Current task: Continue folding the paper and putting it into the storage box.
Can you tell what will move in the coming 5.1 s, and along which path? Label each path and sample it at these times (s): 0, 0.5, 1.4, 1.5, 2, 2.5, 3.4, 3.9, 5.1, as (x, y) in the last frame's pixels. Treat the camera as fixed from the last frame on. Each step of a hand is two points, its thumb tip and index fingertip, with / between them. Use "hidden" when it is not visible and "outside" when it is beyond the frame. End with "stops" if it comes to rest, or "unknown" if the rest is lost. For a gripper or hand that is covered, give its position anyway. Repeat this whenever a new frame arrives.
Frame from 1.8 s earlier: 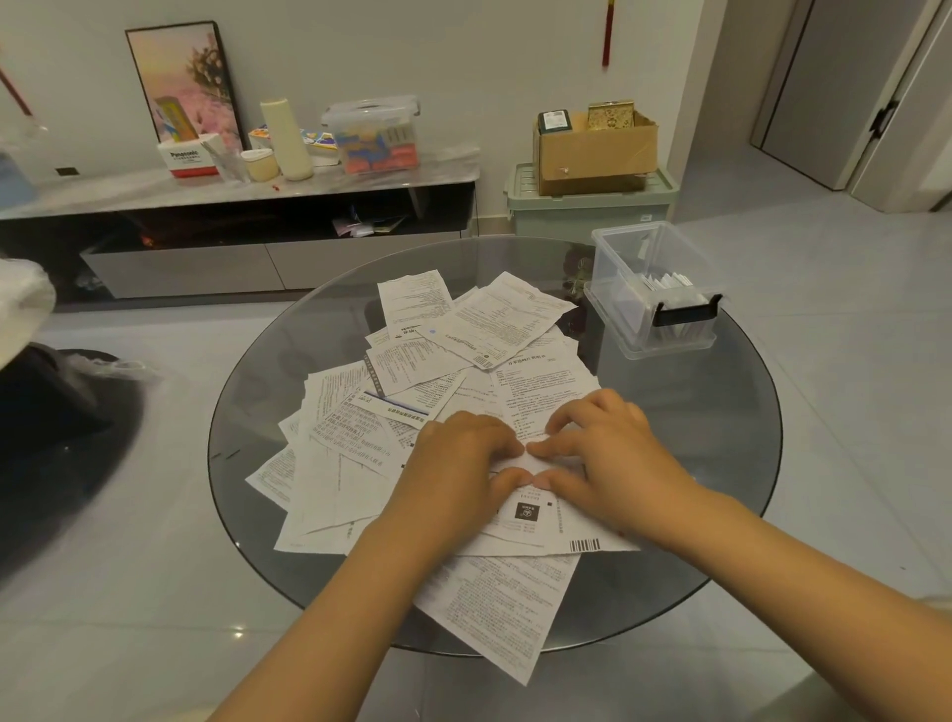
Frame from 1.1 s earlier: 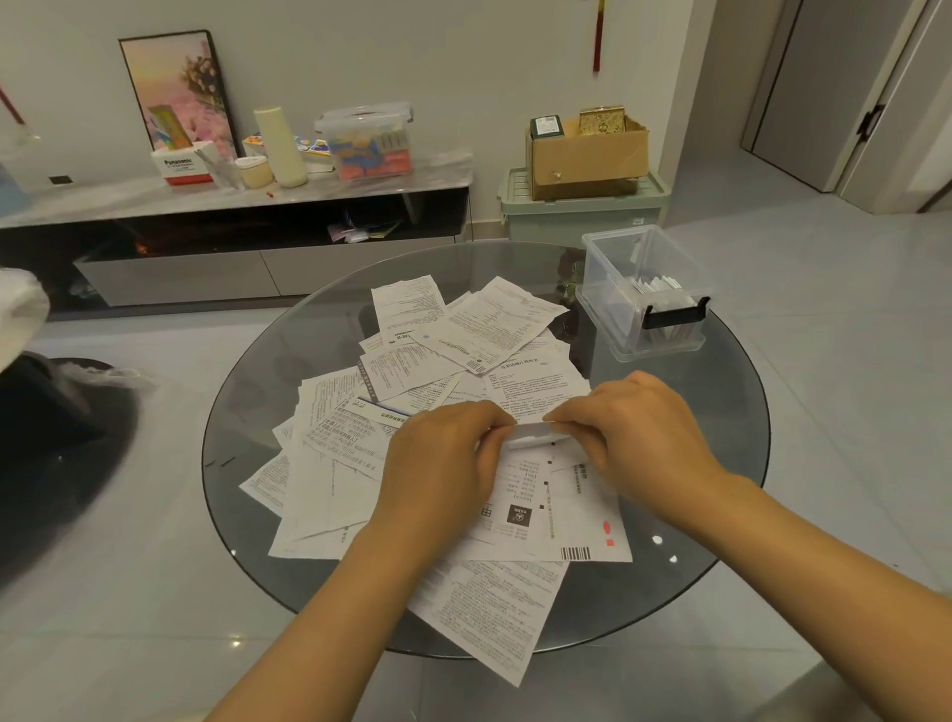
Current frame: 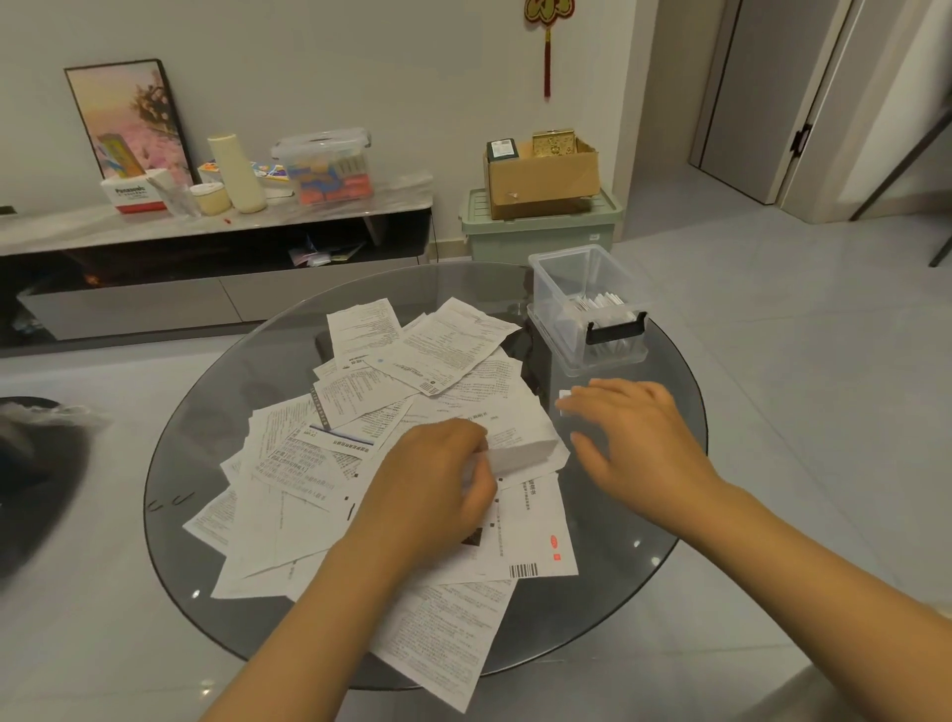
small folded white paper slip: (519, 454) (497, 478) (488, 479) (489, 478) (480, 474) (478, 483) (472, 488) (476, 473) (587, 376)
left hand: (488, 456)/(484, 455) (476, 466)/(466, 482) (488, 488)/(479, 482) (479, 471)/(467, 489) (477, 482)/(475, 447) (465, 494)/(452, 472) (473, 450)/(482, 461) (457, 447)/(458, 426) (473, 424)/(496, 412)
right hand: (571, 423)/(550, 387) (516, 483)/(501, 464) (486, 487)/(476, 443) (486, 481)/(483, 460) (487, 479)/(475, 437) (501, 476)/(483, 449) (478, 462)/(487, 466) (469, 476)/(463, 469) (598, 364)/(591, 366)

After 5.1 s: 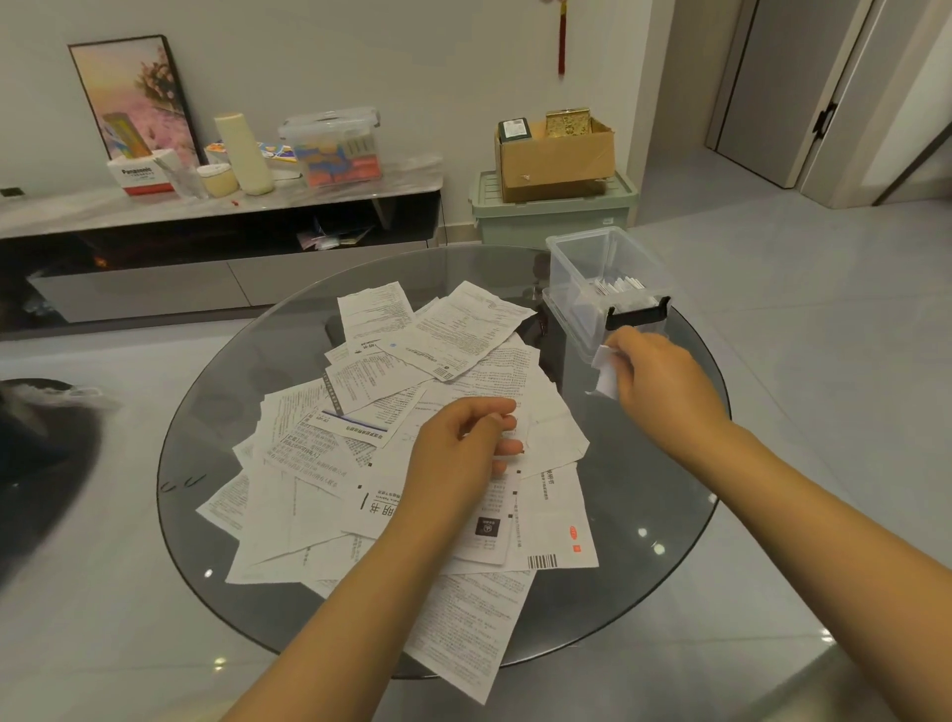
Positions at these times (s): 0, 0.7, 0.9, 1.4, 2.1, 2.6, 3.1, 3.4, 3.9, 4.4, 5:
small folded white paper slip: (607, 387) (612, 385) (616, 396) (619, 397) (610, 410) (626, 418) (653, 401) (652, 400) (659, 400) (633, 307) (601, 249)
small folded white paper slip: (607, 362) (614, 384) (618, 394) (621, 395) (612, 407) (624, 414) (645, 401) (642, 403) (647, 406) (621, 321) (591, 273)
left hand: (491, 411)/(515, 398) (493, 418)/(519, 402) (493, 422)/(519, 406) (492, 427)/(519, 412) (495, 434)/(525, 421) (599, 413)/(603, 410) (627, 401)/(627, 396) (640, 415)/(652, 384) (645, 421)/(647, 387) (608, 341)/(616, 343) (588, 270)/(587, 275)
right hand: (620, 350)/(612, 352) (639, 392)/(610, 364) (645, 396)/(622, 379) (655, 399)/(629, 377) (646, 414)/(619, 359) (651, 411)/(610, 363) (636, 414)/(616, 393) (649, 415)/(637, 398) (650, 419)/(647, 409) (621, 330)/(613, 337) (615, 277)/(603, 263)

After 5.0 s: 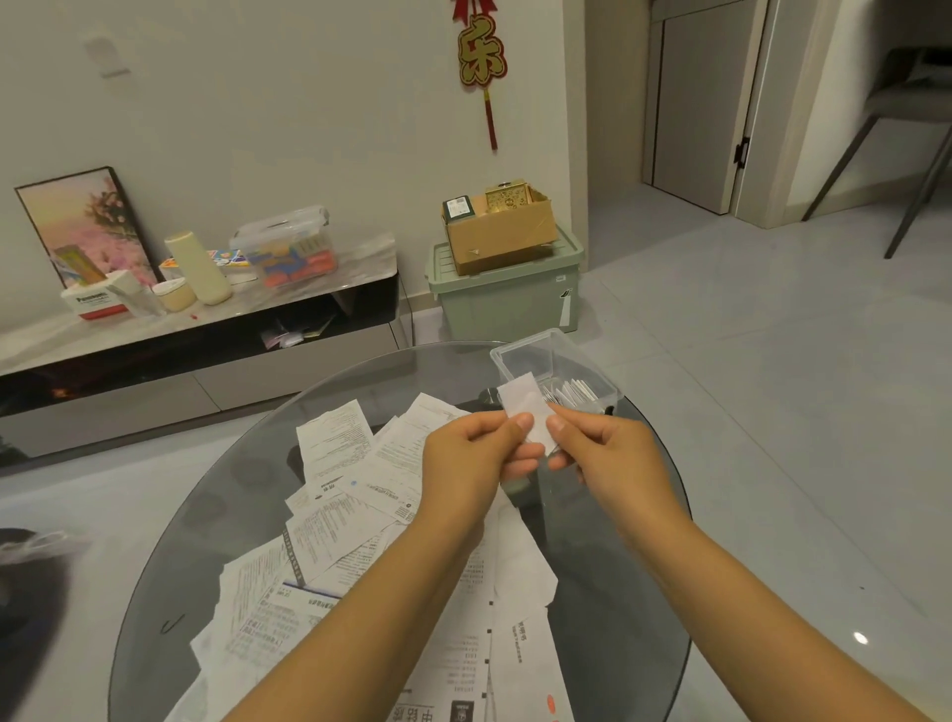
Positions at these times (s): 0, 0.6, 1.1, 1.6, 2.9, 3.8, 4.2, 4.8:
small folded white paper slip: (528, 411) (580, 356) (564, 368) (541, 358) (529, 391) hidden hidden hidden
small folded white paper slip: (530, 412) (582, 356) (575, 365) (571, 369) (544, 411) (599, 350) (587, 360) hidden
left hand: (525, 414)/(526, 415) (561, 378)/(563, 366) (561, 393)/(565, 388) (540, 392)/(549, 389) (532, 431)/(555, 410) (579, 388)/(597, 390) (580, 393)/(584, 402) (577, 396)/(595, 384)
right hand: (552, 415)/(540, 398) (601, 358)/(585, 354) (594, 367)/(577, 362) (577, 373)/(567, 374) (560, 410)/(550, 413) (622, 354)/(614, 360) (602, 362)/(599, 361) (598, 374)/(601, 387)

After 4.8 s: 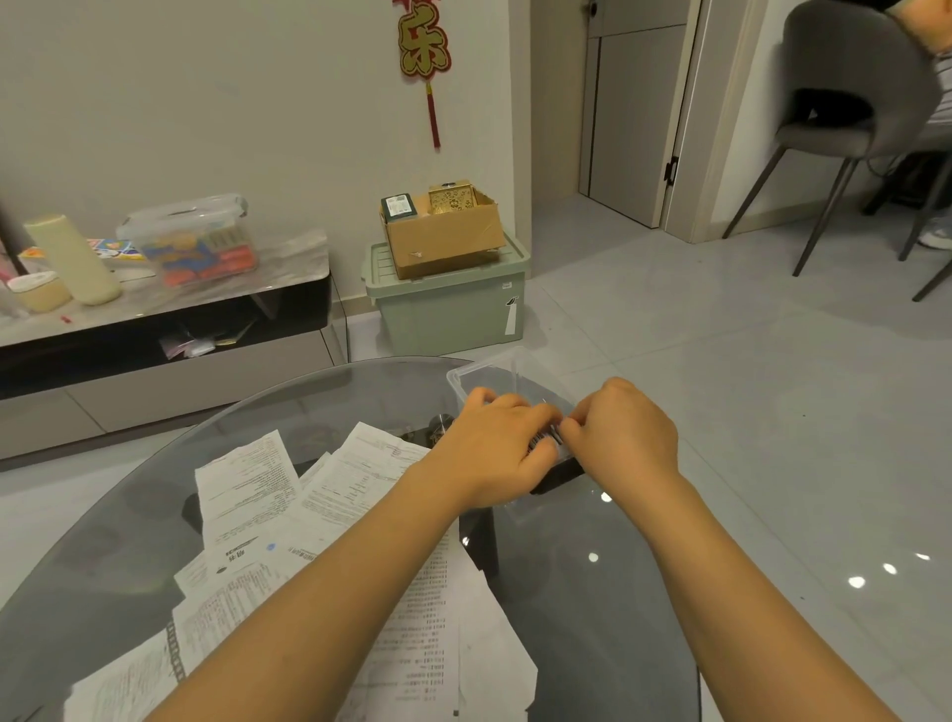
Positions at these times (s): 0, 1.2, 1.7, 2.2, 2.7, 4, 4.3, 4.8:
printed leaflet with black square logo: (416, 633) (416, 633) (416, 633) (416, 633) (380, 664) (423, 671) (426, 653) (430, 677)
left hand: (552, 435)/(566, 416) (522, 539)/(540, 477) outside/(419, 651) outside outside outside/(291, 691) outside outside
right hand: (570, 405)/(573, 418) (575, 463)/(557, 473) (468, 676)/(449, 677) outside outside outside/(439, 623) outside/(423, 705) outside

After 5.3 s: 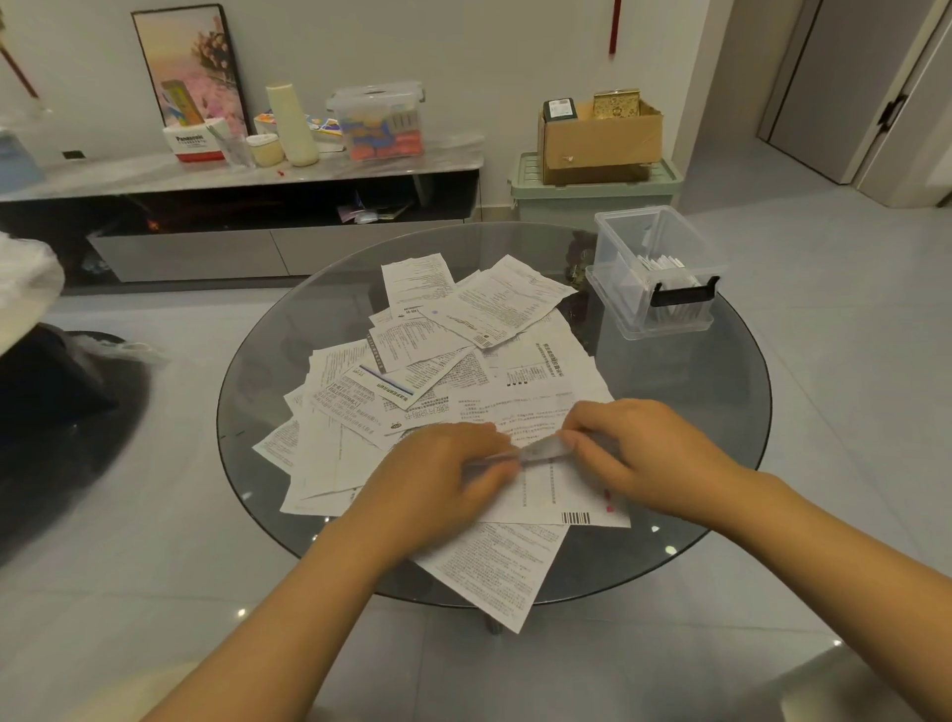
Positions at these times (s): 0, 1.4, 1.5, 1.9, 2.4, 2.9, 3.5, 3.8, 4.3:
printed leaflet with black square logo: (528, 420) (536, 440) (537, 439) (549, 454) (498, 448) (504, 476) (522, 446) (512, 440) (524, 449)
left hand: (524, 463)/(523, 447) (531, 464)/(530, 427) (529, 460)/(535, 436) (520, 468)/(536, 459) (506, 460)/(496, 383) (502, 498)/(515, 449) (517, 438)/(507, 423) (517, 438)/(498, 405) (508, 459)/(529, 447)
right hand: (561, 433)/(561, 442) (555, 452)/(532, 422) (552, 449)/(537, 432) (565, 446)/(560, 443) (498, 448)/(491, 386) (514, 494)/(506, 469) (524, 444)/(514, 410) (525, 436)/(507, 393) (546, 429)/(522, 394)

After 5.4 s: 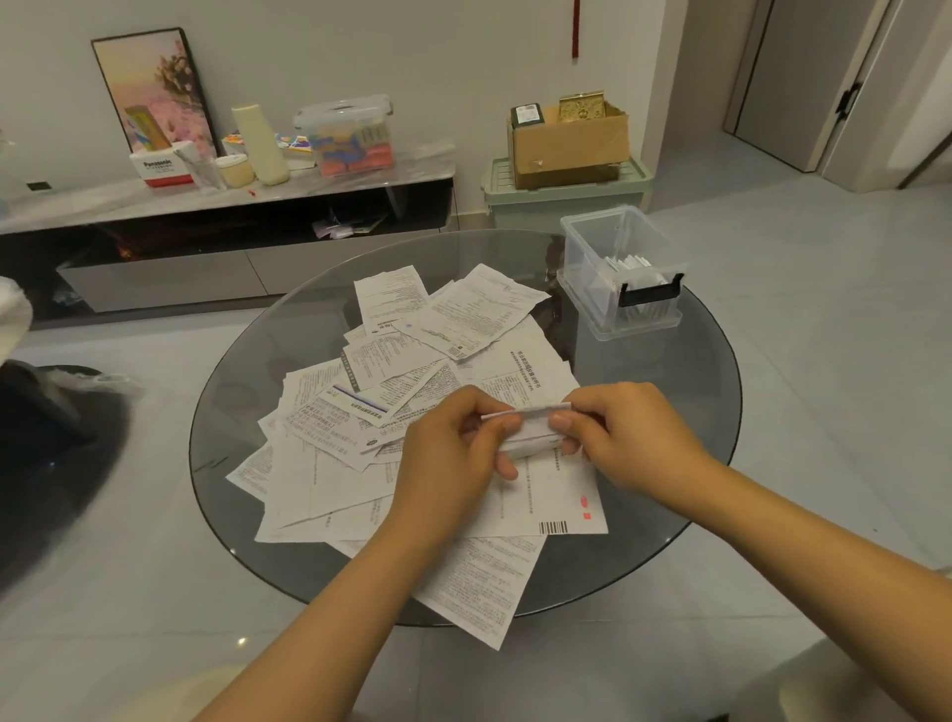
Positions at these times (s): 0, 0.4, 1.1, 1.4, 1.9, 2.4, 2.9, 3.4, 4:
printed leaflet with black square logo: (530, 427) (636, 359) (648, 353) stops
large creased instruction sheet: (498, 380) (498, 380) (494, 381) (492, 397) (505, 420) (492, 411) (480, 411) (458, 311) (433, 313)
left hand: (513, 416)/(511, 426) (547, 434)/(523, 394) (517, 407)/(522, 413) (503, 428)/(504, 430) (514, 446)/(527, 452) (439, 402)/(462, 401) (362, 371)/(392, 376) (282, 212)/(321, 235) (298, 313)/(327, 365)
right hand: (552, 409)/(566, 438) (645, 353)/(647, 327) (598, 405)/(572, 359) (563, 373)/(553, 374) (558, 355)/(547, 351) (617, 366)/(653, 264) (571, 302)/(573, 321) (543, 147)/(542, 175) (540, 272)/(544, 303)

